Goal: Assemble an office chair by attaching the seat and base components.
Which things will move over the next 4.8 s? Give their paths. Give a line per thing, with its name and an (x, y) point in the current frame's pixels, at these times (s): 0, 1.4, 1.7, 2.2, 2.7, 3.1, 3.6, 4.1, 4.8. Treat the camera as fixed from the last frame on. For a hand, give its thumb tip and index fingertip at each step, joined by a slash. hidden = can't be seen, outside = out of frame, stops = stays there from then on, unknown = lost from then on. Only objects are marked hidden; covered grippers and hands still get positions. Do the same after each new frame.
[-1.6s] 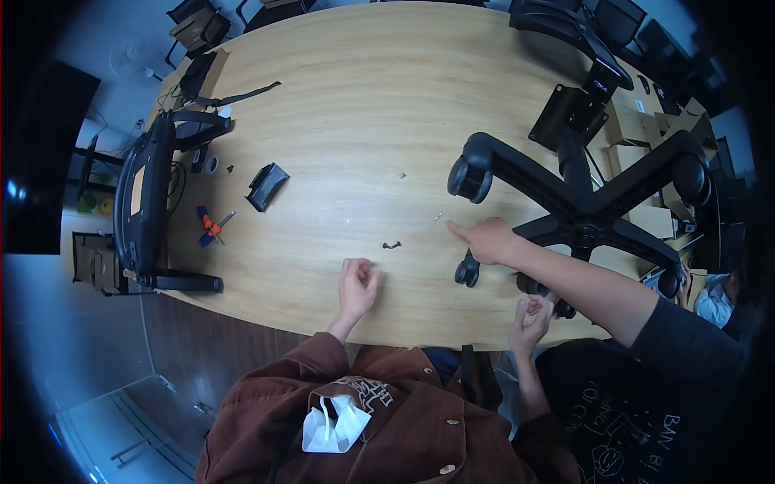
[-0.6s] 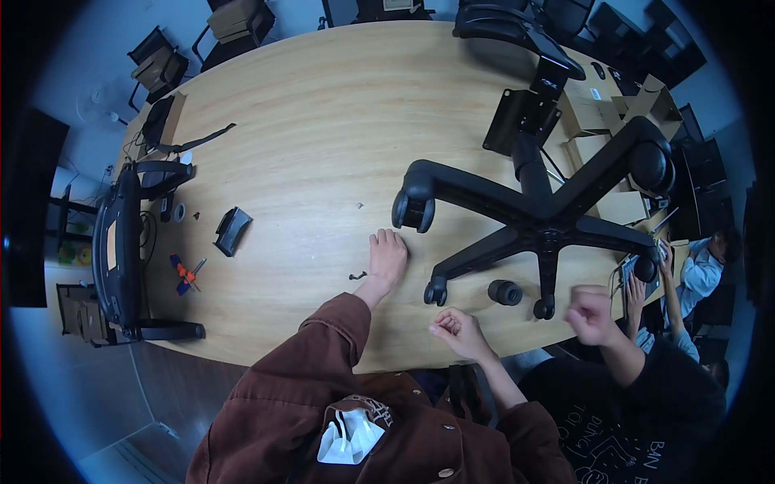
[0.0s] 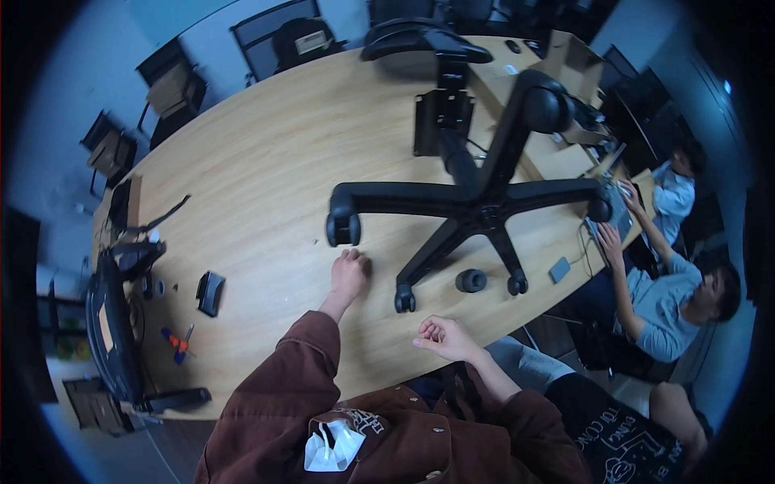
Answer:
left hand: (365, 268)/(365, 263) (341, 273)/(343, 269) (435, 217)/(434, 223) (536, 207)/(528, 206) (438, 131)/(414, 139) (452, 135)/(427, 136) (449, 135)/(431, 136) stops
right hand: (416, 342)/(424, 332) (551, 275)/(540, 266) (557, 220)/(553, 214) (582, 212)/(577, 205) (484, 102)/(483, 107) (465, 117)/(464, 120) (473, 101)/(472, 105) (456, 67)/(447, 74) (461, 116)/(460, 117)

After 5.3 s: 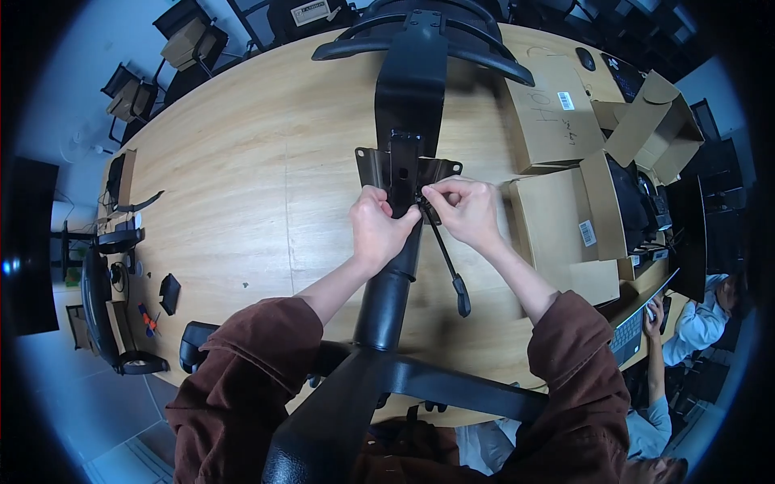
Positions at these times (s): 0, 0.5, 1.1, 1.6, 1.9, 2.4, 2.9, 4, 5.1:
left hand: (414, 207)/(385, 205) (416, 209)/(385, 204) (415, 207)/(385, 204) (413, 208)/(385, 204) (413, 208)/(384, 204) (414, 208)/(385, 205) (413, 207)/(385, 204) (409, 208)/(382, 201) (123, 272)/(135, 273)
right hand: (429, 190)/(432, 191) (422, 192)/(430, 196) (433, 191)/(425, 183) (434, 203)/(425, 193) (438, 203)/(424, 190) (441, 210)/(422, 193) (437, 209)/(421, 193) (418, 201)/(425, 198) (533, 296)/(527, 309)

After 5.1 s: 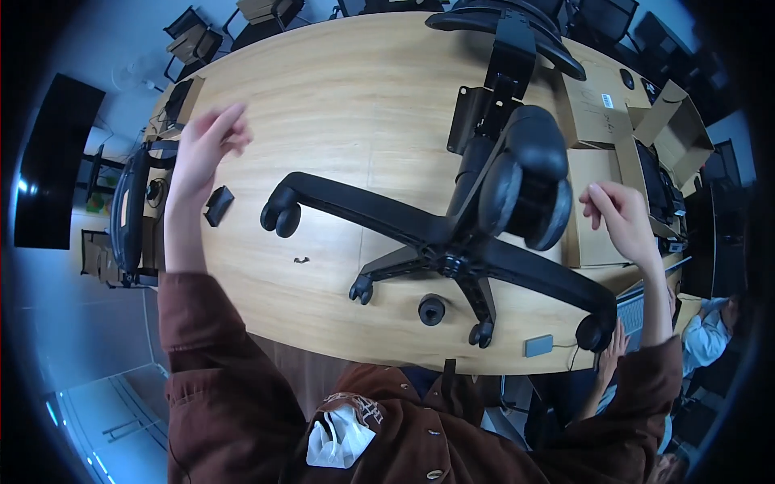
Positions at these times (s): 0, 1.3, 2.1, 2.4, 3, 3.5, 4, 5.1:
long silver bolt: (541, 194) (541, 194) (541, 194) (541, 194) (541, 194) (559, 163) (536, 94) (493, 109)
short black screw: (297, 260) (304, 263) (305, 276) stops
left hand: (243, 106)/(251, 116) (312, 264)/(305, 259) (231, 209)/(241, 213) (294, 202)/(288, 212) (294, 165)/(285, 176) (380, 104)/(369, 103) (475, 118)/(465, 86) (486, 121)/(486, 102)
right hand: (593, 185)/(586, 204) (429, 327)/(453, 292) (457, 338)/(472, 318) (486, 333)/(495, 321) (542, 206)/(548, 201) (550, 168)/(553, 165) (549, 91)/(550, 92) (501, 91)/(494, 90)

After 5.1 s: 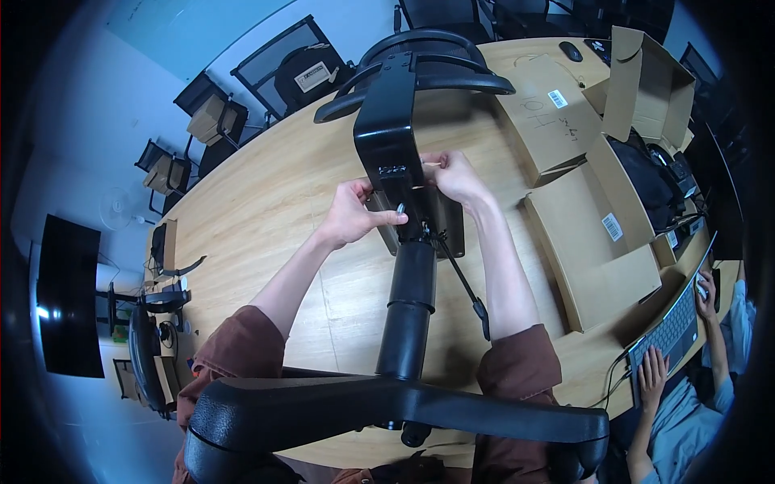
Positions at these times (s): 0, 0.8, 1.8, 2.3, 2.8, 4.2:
black cylindrical tension knob: (415, 433) (415, 433) (419, 424) (380, 473) (313, 470) (278, 476)
long silver bolt: (401, 209) (398, 238) stops
left hand: (404, 220)/(400, 195) (374, 225)/(361, 178) (393, 436)/(389, 430) (394, 483)/(381, 448) outside/(327, 444) (254, 461)/(310, 465)
right hand: (416, 167)/(411, 168) (466, 172)/(451, 177) (415, 428)/(425, 407) outside/(387, 454) outside/(328, 437) (265, 451)/(252, 418)

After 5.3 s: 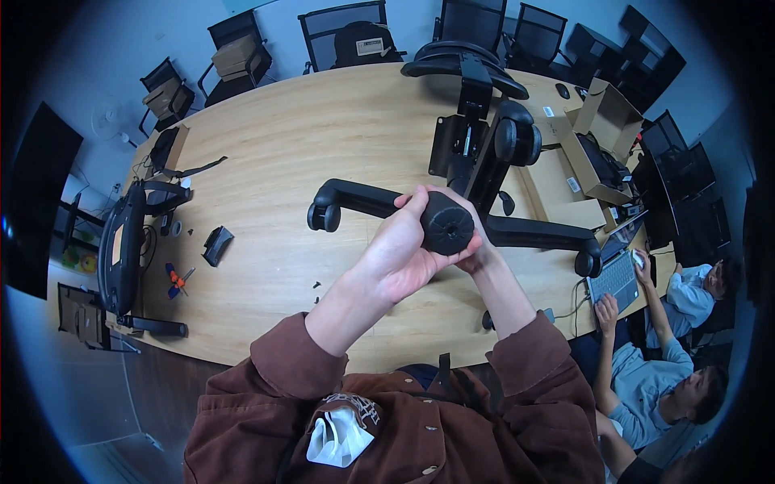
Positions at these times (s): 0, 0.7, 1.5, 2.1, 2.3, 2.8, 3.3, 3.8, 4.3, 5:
black cylindrical tension knob: (446, 225) (426, 161) (460, 175) (465, 163) (470, 156) stops
left hand: (417, 188)/(447, 199) (430, 131)/(435, 167) (466, 150)/(465, 176) (465, 136)/(474, 156) (469, 130)/(478, 150) (469, 127)/(478, 145) stops
right hand: (436, 186)/(412, 199) (530, 190)/(522, 211) (466, 142)/(463, 151) (471, 136)/(468, 145) (477, 134)/(476, 144) (494, 121)/(489, 119) (485, 130)/(477, 127) (475, 129)/(472, 128) (479, 125)/(476, 125) (479, 128)/(474, 131)

